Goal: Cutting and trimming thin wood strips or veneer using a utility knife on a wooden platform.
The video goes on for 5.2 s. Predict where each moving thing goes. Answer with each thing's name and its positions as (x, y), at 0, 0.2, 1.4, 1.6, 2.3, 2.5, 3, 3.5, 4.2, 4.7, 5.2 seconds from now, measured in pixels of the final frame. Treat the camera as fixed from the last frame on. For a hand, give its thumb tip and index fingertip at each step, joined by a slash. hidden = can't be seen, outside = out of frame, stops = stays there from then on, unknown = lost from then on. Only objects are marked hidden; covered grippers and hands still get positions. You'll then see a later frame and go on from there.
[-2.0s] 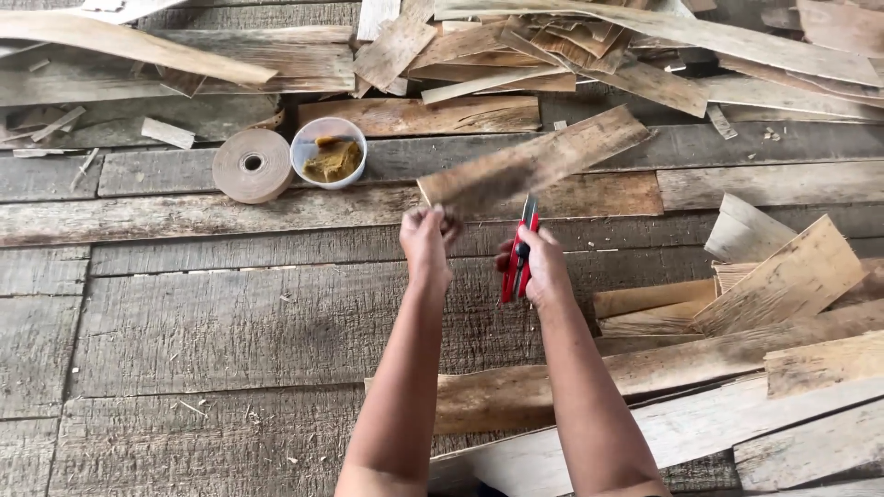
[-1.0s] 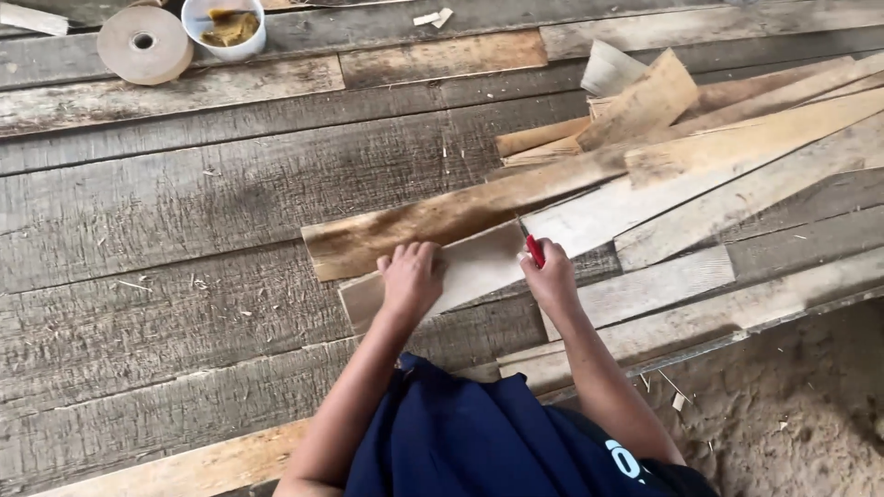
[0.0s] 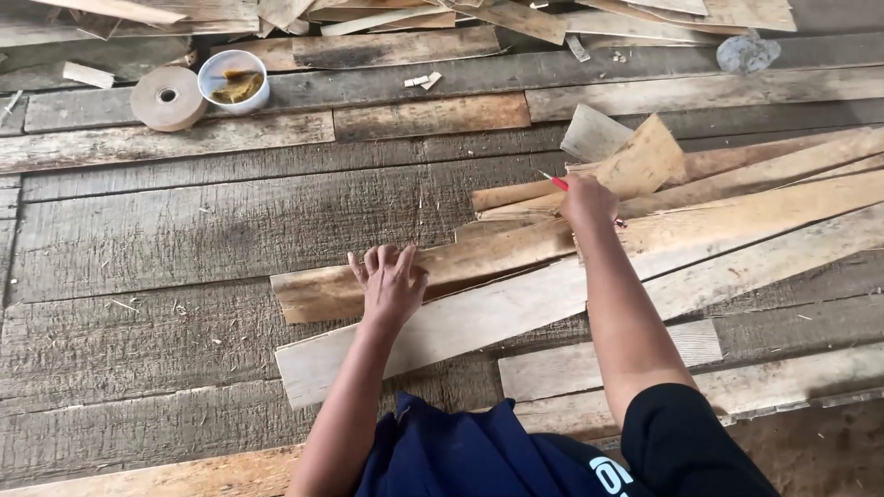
red utility knife: (564, 186) (582, 157) (580, 160) (568, 142) (515, 194) (568, 178) (627, 106) (333, 232) (508, 206) (467, 189) (455, 190)
short tan veneer piece: (635, 164) (650, 154) (392, 212) (384, 199) (394, 207) (394, 207) (394, 207) (394, 207) hidden hidden hidden
short grey-white veneer piece: (594, 134) (594, 134) (629, 156) (614, 132) (382, 208) (370, 214) (372, 211) (372, 211) (372, 211) (391, 214) (377, 226)
reddish veneer strip with knot hole: (753, 152) (753, 152) (753, 152) (753, 152) (753, 152) (677, 175) (707, 151) (452, 157) (467, 253) (460, 266) (467, 280)
left hand: (422, 277)/(412, 249) (426, 275)/(416, 238) (337, 236)/(304, 222) (329, 221)/(299, 208) (317, 227)/(286, 212) (321, 242)/(302, 226) (418, 257)/(416, 264) (404, 242)/(391, 225) (349, 269)/(365, 283) (356, 307)/(370, 315) (385, 315)/(390, 317)
right hand: (568, 198)/(563, 187) (586, 172)/(584, 162) (578, 169)/(595, 158) (562, 143)/(571, 135) (517, 205)/(516, 189) (551, 194)/(574, 162) (625, 119)/(637, 100) (339, 232)/(324, 183) (507, 220)/(510, 202) (462, 215)/(482, 185) (447, 226)/(470, 201)

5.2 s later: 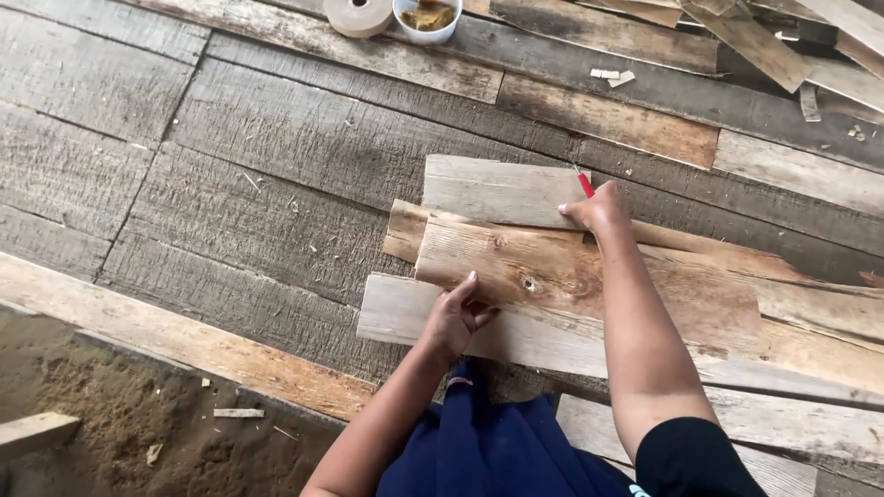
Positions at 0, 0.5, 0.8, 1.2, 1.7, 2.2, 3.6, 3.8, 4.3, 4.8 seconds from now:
red utility knife: (586, 185) (589, 165) (582, 167) (564, 169) (581, 201) (607, 203) (582, 268) (646, 297) (592, 301) (533, 282)
short tan veneer piece: hidden hidden hidden hidden hidden (503, 208) (298, 210) stops
short grey-white veneer piece: (503, 191) (503, 180) (500, 181) (499, 181) (488, 183) (500, 168) (266, 174) stops
reddish veneer strip with knot hole: (583, 280) (554, 285) (500, 283) (280, 216) (156, 201) stops
long pale veneer strip: (587, 348) (587, 348) (587, 348) (587, 348) (587, 348) (587, 348) (576, 297) (572, 276) (451, 256) (320, 244)
left hand: (475, 277)/(473, 280) (439, 301)/(458, 291) (388, 293)/(409, 280) (178, 216)/(146, 243) (442, 202)/(430, 180) (442, 187)/(422, 171) (430, 260)/(416, 243) (406, 237)/(398, 230) (290, 232)/(262, 216) (240, 222)/(242, 223)
right hand: (561, 217)/(594, 202) (564, 200)/(596, 183) (562, 194)/(603, 170) (551, 189)/(568, 178) (569, 221)/(585, 220) (580, 204)/(597, 200) (569, 266)/(578, 269) (637, 273)/(652, 288) (610, 273)/(600, 293) (540, 258)/(536, 253)

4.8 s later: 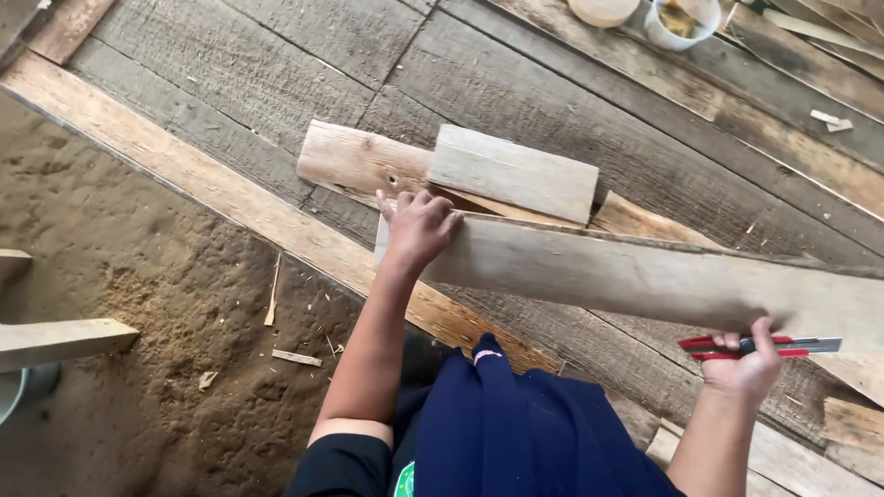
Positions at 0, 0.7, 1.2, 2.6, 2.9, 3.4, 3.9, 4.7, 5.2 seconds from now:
red utility knife: (753, 345) (718, 350) (644, 303) (538, 180) (530, 207) (450, 244) (416, 231) (562, 296) (552, 272)
short tan veneer piece: (504, 211) (462, 181) (433, 160) (389, 138) (399, 151) (411, 98) (433, 32) stops
short grey-white veneer piece: (514, 174) (525, 188) (446, 110) (467, 128) (488, 118) (401, 153) (360, 128) (376, 177) (412, 185)
reddish veneer strip with knot hole: (373, 163) (373, 163) (267, 105) (250, 101) (262, 127) (258, 94) (325, 54) stops
long pale veneer strip: (663, 279) (639, 276) (578, 231) (383, 154) (383, 154) (383, 154) (383, 154) (578, 254) (589, 236)
left hand: (461, 213)/(451, 212) (461, 204)/(439, 199) (376, 122)/(366, 106) (336, 100)/(339, 71) (332, 163)/(347, 96) (315, 102)/(321, 22) (335, 131)/(343, 125) (351, 143)/(351, 128) (392, 163)/(379, 131)
right hand: (767, 323)/(767, 318) (727, 323)/(728, 323) (654, 279)/(657, 282) (525, 163)/(536, 170) (522, 189)/(527, 189) (441, 222)/(451, 228) (405, 208)/(415, 221) (560, 271)/(566, 283) (545, 270)/(568, 270)

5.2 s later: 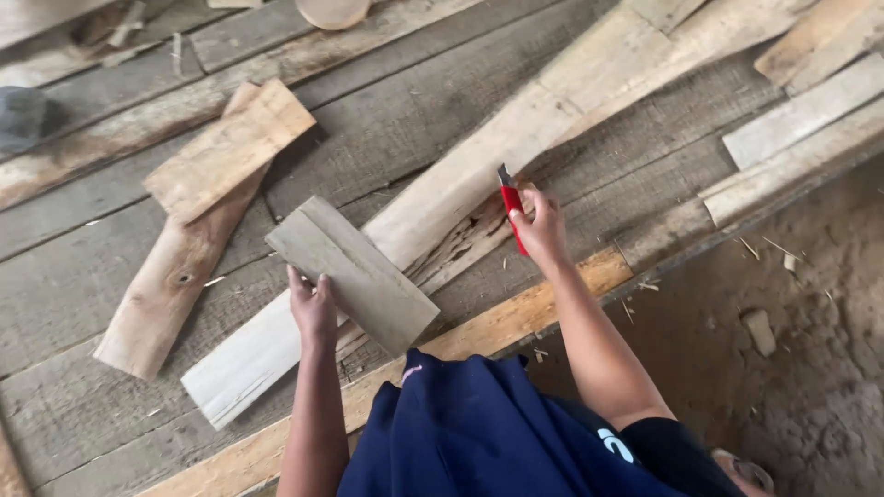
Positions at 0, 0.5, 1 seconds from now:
short grey-white veneer piece: (354, 273) (452, 222) (621, 208)
left hand: (323, 276)/(286, 265) (421, 218)/(393, 203) (603, 193)/(576, 170)
right hand: (508, 215)/(522, 196) (700, 186)/(711, 182) (758, 158)/(786, 152)

